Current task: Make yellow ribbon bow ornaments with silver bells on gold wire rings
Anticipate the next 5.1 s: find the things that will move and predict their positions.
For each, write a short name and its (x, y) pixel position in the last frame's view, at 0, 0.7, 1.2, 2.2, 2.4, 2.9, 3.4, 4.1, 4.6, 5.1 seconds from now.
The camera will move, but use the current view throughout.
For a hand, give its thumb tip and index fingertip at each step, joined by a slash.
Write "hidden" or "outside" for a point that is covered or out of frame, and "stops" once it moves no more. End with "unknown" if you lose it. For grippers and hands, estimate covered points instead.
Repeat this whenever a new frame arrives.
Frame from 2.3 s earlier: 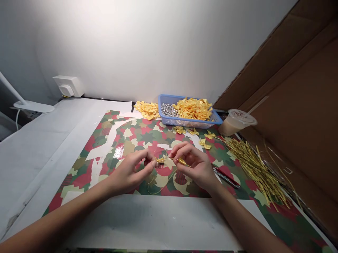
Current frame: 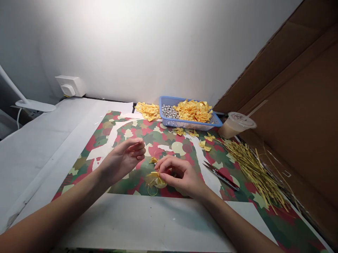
yellow ribbon bow with silver bell: (156, 179) (158, 187) (160, 188) (162, 199) (161, 196) (158, 191) (155, 182) (157, 181) (156, 188) (157, 206)
thin gold wire: (152, 188) (143, 172) (138, 160) (134, 157) (134, 156) (133, 153) (136, 147) (105, 128) (131, 195) (209, 188)
left hand: (142, 139)/(132, 149) (122, 128)/(119, 127) (116, 125)/(113, 124) (108, 122)/(103, 120) (108, 121)/(104, 120) (107, 120)/(105, 117) (118, 123)/(111, 127) (68, 115)/(46, 128) unknown
right hand: (160, 175)/(161, 178) (160, 184)/(162, 186) (160, 185)/(163, 187) (162, 198)/(164, 196) (161, 195)/(163, 194) (161, 193)/(161, 189) (160, 172)/(159, 171) (156, 181)/(151, 183) (162, 198)/(158, 196) (248, 183)/(226, 188)

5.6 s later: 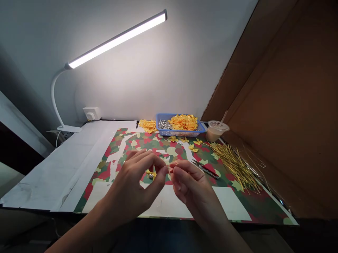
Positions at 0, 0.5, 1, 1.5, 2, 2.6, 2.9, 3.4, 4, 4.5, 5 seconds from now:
yellow ribbon bow with silver bell: (151, 174) (151, 174) (157, 180) (162, 182) (162, 180) (164, 179) stops
thin gold wire: (168, 169) (179, 171) (193, 165) (192, 167) (179, 155) (174, 156) (175, 156) (176, 157) stops
left hand: (165, 169)/(165, 181) (150, 174)/(160, 169) (158, 185)/(163, 184) (161, 189)/(164, 186) (160, 180)/(165, 180) (163, 183)/(164, 183) (163, 183)/(164, 183) (163, 183)/(164, 184) (164, 182)/(164, 183) (165, 184)/(167, 186) (166, 184)/(167, 188)
right hand: (173, 168)/(170, 168) (198, 165)/(197, 169) (209, 162)/(215, 172) (212, 162)/(214, 167) (193, 138)/(194, 140) (183, 136)/(186, 137) (184, 135)/(187, 136) (184, 136)/(186, 137) (182, 139)/(184, 140) (181, 141)/(182, 141) (182, 142)/(183, 142)

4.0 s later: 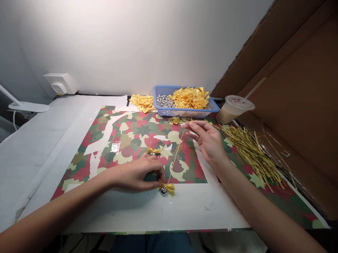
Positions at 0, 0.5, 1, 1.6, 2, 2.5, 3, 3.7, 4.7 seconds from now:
yellow ribbon bow with silver bell: (167, 188) (165, 182) (161, 178) (158, 160) (152, 157) (152, 157) (150, 157) (154, 157) (157, 157)
thin gold wire: (178, 149) (177, 151) (178, 152) (173, 149) (163, 155) (168, 158) (165, 160) (168, 157) (160, 161)
left hand: (162, 185)/(162, 186) (164, 188)/(166, 191) (165, 187)/(166, 191) (160, 170)/(158, 178) (158, 166)/(155, 171) (160, 165)/(158, 170) stops
right hand: (190, 123)/(191, 124) (188, 126)/(189, 126) (189, 128)/(191, 127) (185, 146)/(188, 147) (167, 164)/(167, 166) (175, 167)/(174, 165) (169, 168)/(164, 169) (175, 161)/(172, 162) (171, 169)/(167, 171)

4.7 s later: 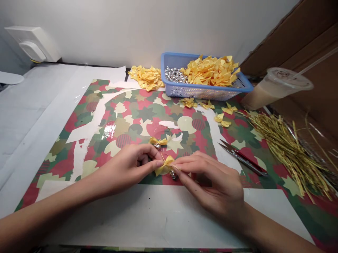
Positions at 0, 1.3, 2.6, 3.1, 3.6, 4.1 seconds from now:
yellow ribbon bow with silver bell: (166, 167) (166, 164) (174, 164) (177, 174) (181, 182) (181, 184)
thin gold wire: (164, 157) (164, 172) (172, 176) (175, 183) (176, 189) (178, 191)
left hand: (164, 160)/(160, 169) (159, 161)/(157, 169) (161, 165)/(165, 170) (157, 168)/(169, 176) (161, 174)/(170, 182) (165, 174)/(171, 183)
right hand: (180, 170)/(175, 176) (175, 173)/(168, 178) (188, 162)/(192, 158) (178, 166)/(180, 172) (176, 175)/(180, 178) (176, 168)/(180, 177)

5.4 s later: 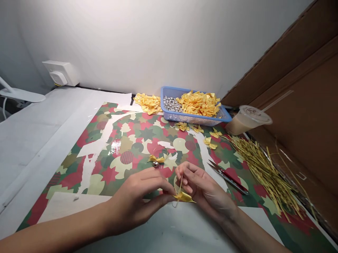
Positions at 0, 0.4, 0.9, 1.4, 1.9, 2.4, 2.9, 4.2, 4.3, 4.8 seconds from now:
yellow ribbon bow with silver bell: (182, 197) (177, 187) (176, 184) (175, 185) (176, 187) (174, 185) (173, 184) (175, 180) (174, 177) (175, 174)
thin gold wire: (180, 188) (179, 174) (184, 166) (186, 165) (185, 164) (185, 164) (186, 163) (182, 159) (178, 159) (181, 158)
left hand: (171, 193)/(175, 199) (168, 188)/(171, 194) (167, 186)/(169, 192) (168, 186)/(169, 194) (173, 188)/(171, 195) (163, 185)/(169, 191) (164, 180)/(170, 186) (167, 181)/(167, 183) (167, 179)/(166, 182) (170, 175)/(167, 176)
right hand: (183, 167)/(181, 178) (189, 157)/(185, 161) (196, 149)/(193, 151) (200, 146)/(199, 149) (201, 145)/(199, 148) (206, 141)/(204, 146) (215, 138)/(211, 143) (189, 143)/(188, 147) (186, 144)/(186, 142) (171, 184)/(166, 185)

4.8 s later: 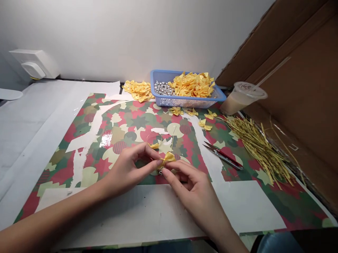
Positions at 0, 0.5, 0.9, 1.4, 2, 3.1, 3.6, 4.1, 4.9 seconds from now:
yellow ribbon bow with silver bell: (166, 160) (166, 154) (166, 155) (165, 155) (169, 165) (170, 163) (170, 171) (170, 175) (163, 156)
thin gold wire: (172, 143) (166, 166) (167, 162) (164, 165) (166, 173) (165, 167) (163, 172) (163, 175) (160, 164)
left hand: (162, 161)/(159, 162) (158, 158)/(155, 161) (158, 159)/(156, 162) (157, 159)/(155, 163) (157, 165)/(158, 175) (159, 161)/(163, 163) (157, 166)/(163, 172) (159, 170)/(163, 175) (156, 157)/(158, 158)
right hand: (163, 169)/(159, 171) (163, 177)/(164, 175) (166, 171)/(163, 162) (165, 173)/(159, 174) (176, 161)/(168, 171) (167, 152)/(169, 155) (163, 159)/(168, 161) (164, 160)/(168, 166) (165, 165)/(165, 159)

